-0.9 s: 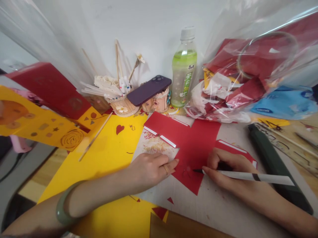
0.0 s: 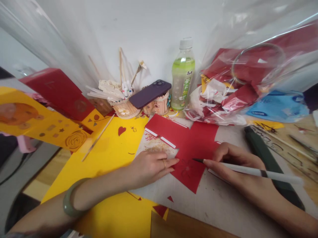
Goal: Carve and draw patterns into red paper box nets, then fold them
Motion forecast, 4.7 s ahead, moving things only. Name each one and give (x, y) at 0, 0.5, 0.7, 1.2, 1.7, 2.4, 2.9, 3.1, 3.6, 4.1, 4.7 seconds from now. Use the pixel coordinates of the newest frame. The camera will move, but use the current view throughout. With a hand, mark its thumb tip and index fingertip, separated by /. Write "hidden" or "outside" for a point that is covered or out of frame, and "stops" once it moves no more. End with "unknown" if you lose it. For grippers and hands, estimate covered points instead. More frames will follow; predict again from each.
white marker with black tip and band: (249, 171) (232, 176) (230, 176) (231, 175) (232, 176) (231, 175) (233, 176) (234, 175) (234, 175) (229, 177) (234, 177)
right hand: (203, 158)/(216, 167) (199, 167)/(212, 175) (198, 167)/(210, 175) (198, 167)/(210, 174) (198, 166)/(211, 174) (198, 166)/(209, 174) (198, 166)/(211, 174) (199, 166)/(213, 175) (200, 166)/(213, 175) (197, 169)/(209, 176) (199, 168)/(212, 177)

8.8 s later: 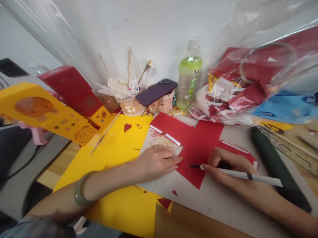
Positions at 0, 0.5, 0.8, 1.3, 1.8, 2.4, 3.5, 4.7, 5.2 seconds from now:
white marker with black tip and band: (238, 174) (286, 162) (279, 155) (282, 177) (268, 216) hidden (114, 71) hidden hidden
left hand: (179, 166)/(181, 158) (165, 136)/(172, 129) (158, 137)/(160, 125) (171, 167)/(175, 159) (188, 184)/(190, 177) (235, 222)/(221, 202) (105, 56)/(116, 63) (124, 91)/(126, 93) (129, 90)/(129, 93)
right hand: (202, 165)/(215, 174) (235, 141)/(245, 155) (242, 139)/(239, 144) (250, 153)/(252, 165) (234, 182)/(242, 196) (299, 216)/outside (236, 142)/(225, 146) (223, 152)/(225, 163) (222, 153)/(225, 163)

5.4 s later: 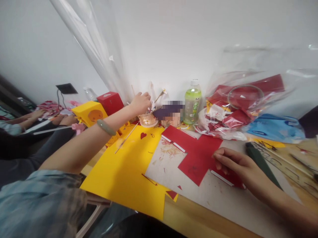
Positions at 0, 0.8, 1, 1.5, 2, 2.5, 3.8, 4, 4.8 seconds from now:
white marker with pink tip and band: hidden (195, 119) (232, 163) (237, 172) (235, 158) (226, 169) (225, 171) (225, 174) (226, 174)
left hand: (147, 107)/(147, 107) (169, 118)/(173, 114) (202, 169)/(203, 165) (211, 174)/(201, 175) (177, 155)/(177, 160) (182, 174)/(186, 172) stops
right hand: (212, 153)/(218, 164) (210, 170)/(204, 162) (226, 163)/(214, 171) (215, 156)/(215, 174) (212, 148)/(216, 158) (199, 160)/(205, 169) (200, 166)/(207, 171) stops

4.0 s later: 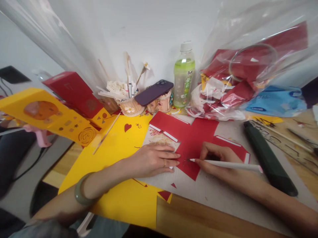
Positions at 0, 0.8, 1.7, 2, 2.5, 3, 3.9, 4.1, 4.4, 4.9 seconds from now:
white marker with pink tip and band: (227, 165) (228, 165) (226, 166) (227, 165) (230, 164) (259, 141) hidden outside outside outside
left hand: (175, 172)/(179, 164) (175, 172)/(178, 164) (174, 172)/(178, 165) (174, 172)/(178, 164) (175, 172)/(179, 165) (191, 155)/(191, 148) (285, 146)/(293, 151) outside outside outside
right hand: (197, 159)/(205, 163) (195, 159)/(205, 165) (194, 160)/(204, 165) (195, 160)/(205, 165) (197, 160)/(206, 165) (241, 131)/(245, 141) outside outside outside outside

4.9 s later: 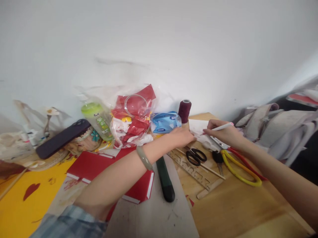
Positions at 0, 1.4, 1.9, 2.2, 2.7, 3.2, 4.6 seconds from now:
white marker with pink tip and band: (218, 128) hidden hidden hidden (99, 184) (115, 185) (115, 186)

